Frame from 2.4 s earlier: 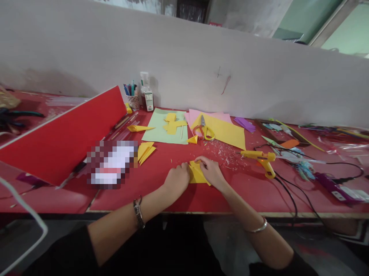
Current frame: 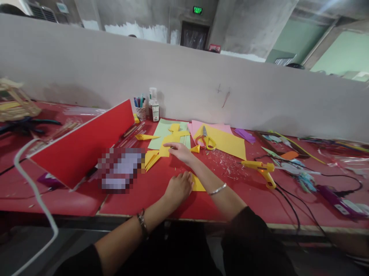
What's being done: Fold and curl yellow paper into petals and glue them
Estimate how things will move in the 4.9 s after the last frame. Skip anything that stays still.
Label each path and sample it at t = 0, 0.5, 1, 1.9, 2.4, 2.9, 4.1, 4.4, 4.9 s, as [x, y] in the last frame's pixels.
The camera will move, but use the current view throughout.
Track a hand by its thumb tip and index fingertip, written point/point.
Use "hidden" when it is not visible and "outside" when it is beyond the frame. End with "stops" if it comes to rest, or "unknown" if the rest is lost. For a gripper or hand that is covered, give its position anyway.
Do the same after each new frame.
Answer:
yellow origami paper square: [197, 185] hidden hidden [186, 179] [187, 192] [189, 207] [186, 194] stops
yellow rectangular paper strip: [165, 147] [164, 138] stops
left hand: [191, 182]/[189, 177] [188, 184]/[191, 178] [188, 185]/[189, 184] [182, 188]/[190, 169] [182, 223]/[195, 188] [177, 213]/[188, 199] [173, 194]/[168, 203] [173, 194]/[168, 202] [172, 194]/[166, 199]
right hand: [169, 150]/[162, 145] [148, 154]/[131, 146] [151, 153]/[136, 146] [195, 189]/[193, 171] [197, 196]/[192, 193] [204, 206]/[195, 205] [196, 193]/[197, 200] [196, 191]/[197, 198] [195, 190]/[197, 196]

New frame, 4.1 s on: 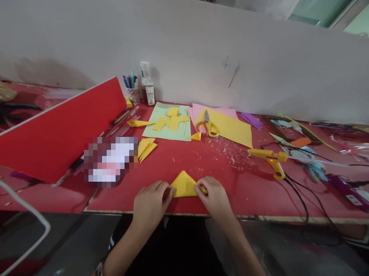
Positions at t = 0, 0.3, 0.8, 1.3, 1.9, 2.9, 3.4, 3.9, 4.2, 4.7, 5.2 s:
yellow origami paper square: [184, 186] [184, 186] [183, 186] [183, 186] [184, 184] [181, 187] [185, 186] [183, 185] [185, 186] [186, 190] [182, 199]
left hand: [171, 187]/[166, 196] [170, 186]/[165, 195] [170, 186]/[164, 191] [164, 192]/[180, 188] [182, 224]/[195, 194] [140, 232]/[162, 198] [178, 194]/[186, 187] [169, 197]/[183, 184] [170, 198]/[183, 185] [167, 196]/[183, 187] [171, 213]/[174, 206]
right hand: [196, 185]/[197, 191] [196, 183]/[197, 190] [195, 182]/[197, 188] [195, 181]/[196, 185] [194, 181]/[196, 184] [196, 182]/[197, 186] [195, 182]/[196, 186] [180, 204]/[170, 197] [199, 203]/[192, 195] [199, 203]/[194, 183] [188, 213]/[185, 211]

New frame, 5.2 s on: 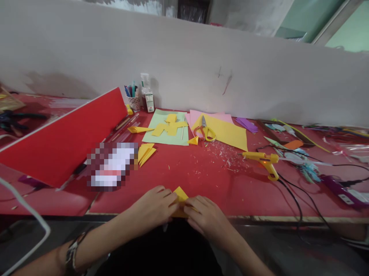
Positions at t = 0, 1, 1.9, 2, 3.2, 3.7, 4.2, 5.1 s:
yellow origami paper square: [180, 202] [186, 169] [183, 170] [181, 170] [183, 149] [172, 141] [175, 146] [183, 142]
left hand: [170, 216]/[172, 208] [162, 154]/[160, 158] [180, 161]/[168, 168] [178, 161]/[166, 167] [176, 151]/[177, 142] [166, 142]/[176, 155] [169, 144]/[177, 152] [162, 151]/[158, 138]
right hand: [186, 215]/[183, 213] [196, 161]/[197, 167] [185, 161]/[184, 164] [190, 160]/[190, 165] [183, 155]/[187, 158] [182, 162]/[180, 146] [189, 153]/[188, 154] [195, 146]/[198, 152]

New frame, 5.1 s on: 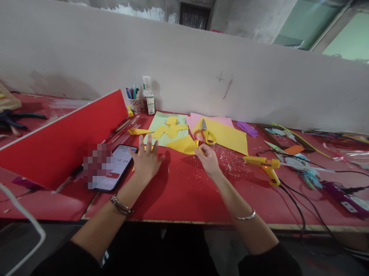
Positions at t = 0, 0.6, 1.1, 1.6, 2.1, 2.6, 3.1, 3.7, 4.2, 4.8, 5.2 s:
yellow origami paper square: [183, 145] [182, 147] [182, 145] [185, 146] [182, 147] [182, 149] [186, 153] [182, 152] [179, 153] stops
left hand: [161, 154]/[158, 141] [171, 152]/[169, 146] [173, 152]/[170, 152] [178, 154]/[175, 147] [180, 154]/[177, 163] [179, 156]/[176, 161] [180, 158]/[179, 162] [181, 162]/[179, 166] [181, 157]/[177, 164] [174, 152]/[176, 160] [182, 161]/[181, 166]
right hand: [195, 149]/[199, 156] [192, 150]/[196, 154] [191, 151]/[194, 146] [186, 151]/[186, 155] [182, 156]/[183, 158] [181, 158]/[183, 159] [179, 161]/[182, 163] [182, 157]/[180, 155] [180, 160]/[180, 155] [183, 157]/[183, 154] [181, 159]/[184, 160]

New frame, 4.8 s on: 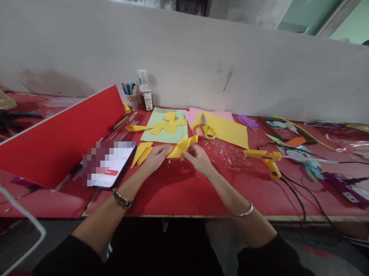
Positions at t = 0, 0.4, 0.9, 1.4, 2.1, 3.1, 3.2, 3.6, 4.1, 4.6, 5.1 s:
yellow origami paper square: [179, 150] [177, 149] [180, 151] [180, 150] [178, 154] [174, 162] [174, 162] [174, 159] [176, 152] [176, 158] [179, 157]
left hand: [173, 148]/[175, 156] [181, 157]/[180, 161] [182, 154]/[179, 159] [182, 152]/[179, 160] [180, 151]/[173, 158] [178, 151]/[174, 157] [178, 150]/[173, 157] [179, 150]/[175, 158] [176, 147]/[172, 160] [172, 149]/[172, 158] [182, 156]/[177, 163]
right hand: [182, 152]/[182, 149] [180, 154]/[184, 155] [183, 150]/[185, 152] [182, 149]/[181, 150] [181, 151]/[183, 158] [174, 157]/[180, 167] [174, 157]/[180, 166] [176, 155]/[179, 164] [179, 156]/[179, 146] [181, 154]/[181, 157] [182, 152]/[185, 152]

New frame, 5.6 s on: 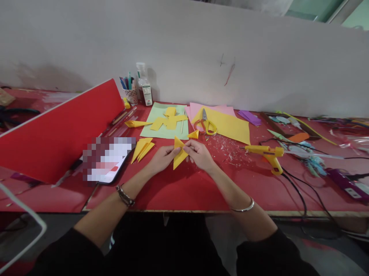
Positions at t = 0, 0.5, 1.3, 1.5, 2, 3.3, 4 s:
yellow origami paper square: [179, 153] [174, 150] [178, 145] [177, 144] [179, 149] [176, 148] [179, 145]
left hand: [182, 149]/[182, 159] [171, 142]/[177, 150] [177, 147]/[183, 161] [181, 149]/[179, 161] [182, 151]/[176, 163] [155, 145]/[147, 137] [181, 151]/[176, 163]
right hand: [182, 147]/[184, 151] [186, 150]/[179, 149] [184, 146]/[185, 144] [182, 148]/[183, 143] [182, 149]/[182, 154] stops

